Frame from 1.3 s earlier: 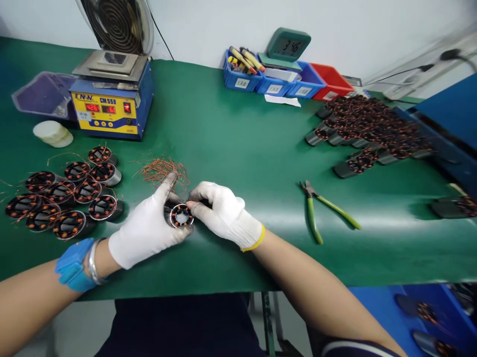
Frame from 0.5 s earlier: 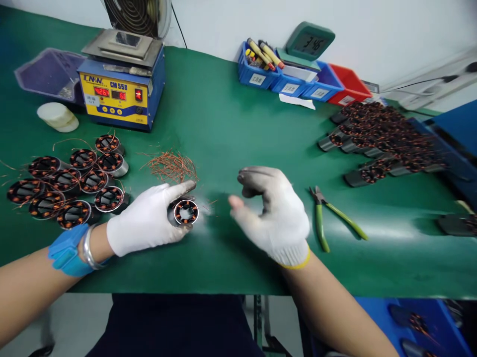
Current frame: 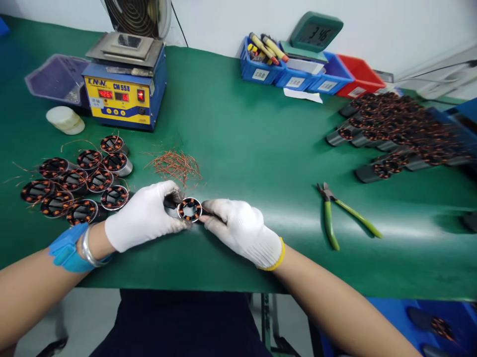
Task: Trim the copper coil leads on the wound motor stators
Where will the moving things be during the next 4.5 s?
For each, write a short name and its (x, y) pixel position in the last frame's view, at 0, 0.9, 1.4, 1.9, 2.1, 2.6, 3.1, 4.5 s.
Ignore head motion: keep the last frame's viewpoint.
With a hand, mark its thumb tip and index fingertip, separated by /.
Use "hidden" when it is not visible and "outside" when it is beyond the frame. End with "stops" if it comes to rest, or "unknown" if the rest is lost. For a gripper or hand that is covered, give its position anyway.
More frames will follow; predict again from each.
left hand: (192, 220)/(180, 203) (186, 199)/(187, 186) (164, 214)/(175, 187) (183, 215)/(187, 210) (186, 213)/(190, 209) (189, 214)/(191, 210) (187, 214)/(193, 210) (189, 228)/(194, 203)
right hand: (201, 217)/(202, 213) (202, 215)/(203, 219) (199, 218)/(199, 222) (211, 212)/(211, 225) (214, 215)/(213, 226) (205, 207)/(210, 192) (213, 205)/(220, 220) (206, 223)/(208, 233)

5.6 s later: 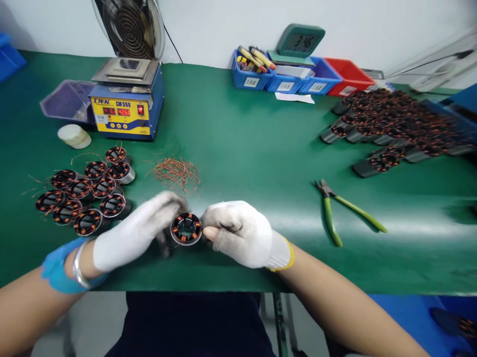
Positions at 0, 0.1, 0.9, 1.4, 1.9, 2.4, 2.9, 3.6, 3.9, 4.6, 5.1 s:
green-handled cutting pliers: (334, 202) (334, 202) (334, 202) (334, 202) (339, 210) (336, 216) (210, 257) (208, 228) (215, 203) (217, 193) (215, 192)
copper-wound motor stator: (186, 228) (189, 223) (183, 221) (176, 218) (174, 210) (172, 209) (173, 213) (174, 209) (171, 220) (200, 206) (199, 205)
right hand: (206, 232)/(215, 246) (204, 229)/(211, 242) (202, 220)/(196, 214) (311, 218)/(344, 196) (323, 222)/(352, 201) (332, 221)/(334, 204) (225, 277)/(204, 222) (215, 257)/(195, 225) (211, 226)/(203, 204) (204, 214)/(206, 191) (202, 213)/(204, 190)

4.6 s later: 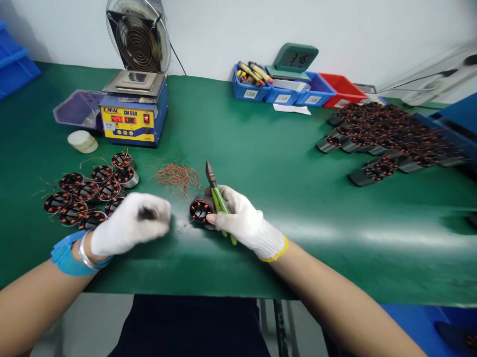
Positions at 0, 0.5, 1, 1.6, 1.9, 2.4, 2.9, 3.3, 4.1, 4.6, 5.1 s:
green-handled cutting pliers: (218, 197) (215, 196) (216, 198) (206, 241) (190, 254) (191, 262) (192, 261) (223, 213) (208, 217) (201, 216) (205, 213)
copper-wound motor stator: (201, 210) (200, 209) (197, 207) (194, 221) (198, 222) (188, 231) (185, 234) stops
left hand: (172, 217)/(164, 227) (153, 188)/(151, 201) (177, 203)/(170, 193) (192, 226)/(189, 212) (199, 213)/(198, 205) (191, 201)/(189, 208) (191, 199)/(181, 180) (188, 221)/(180, 189) (185, 218)/(190, 193) stops
right hand: (205, 217)/(207, 196) (202, 217)/(205, 195) (199, 214)/(204, 198) (212, 248)/(199, 221) (201, 254)/(190, 240) (203, 261)/(185, 247) (204, 263)/(183, 248) (236, 227)/(217, 202) (228, 221)/(214, 209) (232, 221)/(214, 203) (229, 215)/(217, 197)

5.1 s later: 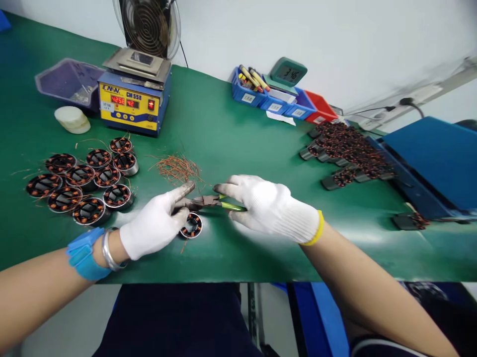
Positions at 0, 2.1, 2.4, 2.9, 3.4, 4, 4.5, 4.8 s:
green-handled cutting pliers: (224, 202) (295, 198) (308, 201) stops
copper-wound motor stator: (119, 196) (170, 207) (173, 221) (181, 220) stops
left hand: (192, 208)/(193, 184) (169, 224)/(176, 191) (183, 224)/(182, 200) (185, 248)/(190, 197) (195, 224)/(192, 188) (197, 229)/(190, 182) (196, 228)/(181, 173) (196, 227)/(182, 172)
right hand: (231, 208)/(219, 191) (287, 199)/(294, 196) (285, 185)/(302, 177) (216, 192)/(209, 189) (196, 219)/(202, 226) (203, 203)/(207, 208) (190, 214)/(191, 194) (213, 217)/(213, 218)

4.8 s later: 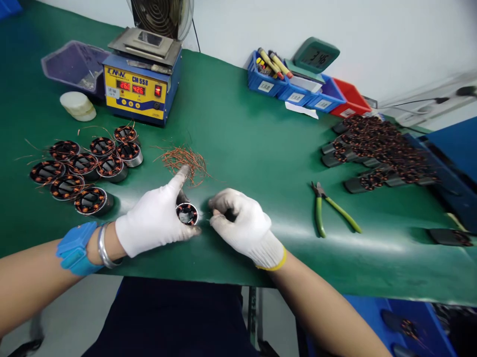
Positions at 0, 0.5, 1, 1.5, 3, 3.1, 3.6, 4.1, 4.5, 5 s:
copper-wound motor stator: (186, 213) (184, 213) (184, 214) (181, 219) (193, 226) (191, 218) (200, 208) (201, 218) (202, 230) (191, 229)
left hand: (198, 224)/(186, 165) (195, 224)/(187, 167) (194, 223)/(190, 169) (190, 235)/(197, 207) (193, 235)/(200, 220) (187, 230)/(200, 197) (193, 220)/(197, 189) (197, 209)/(202, 219) (186, 217)/(185, 221) (192, 234)/(207, 229)
right hand: (218, 215)/(218, 216) (216, 204)/(217, 209) (207, 219)/(205, 221) (192, 230)/(192, 213) (198, 223)/(205, 233) (203, 221)/(205, 230) (214, 220)/(213, 226) (218, 221)/(225, 234) (219, 225)/(225, 233) (211, 237)/(214, 242)

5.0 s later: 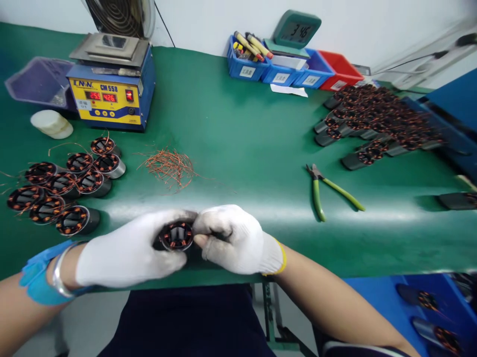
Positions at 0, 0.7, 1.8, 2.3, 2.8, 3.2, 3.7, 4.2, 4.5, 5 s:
green-handled cutting pliers: (323, 185) (323, 185) (308, 208) (326, 217) (314, 202) (262, 218) (209, 238) (209, 196) (202, 192) (209, 189)
copper-wound motor stator: (177, 236) (172, 225) (164, 217) (165, 215) (165, 214) (169, 211) (172, 213) (169, 220) (186, 216) (186, 205)
left hand: (178, 241)/(193, 233) (181, 235)/(181, 216) (179, 213)/(176, 215) unknown
right hand: (197, 241)/(201, 246) (229, 211)/(223, 209) (298, 226)/(321, 192) (342, 252)/(333, 196) (317, 214)/(320, 203) (256, 246)/(240, 208) (208, 270)/(199, 245) (194, 218)/(197, 204) (189, 217)/(193, 200) (191, 215)/(197, 193)

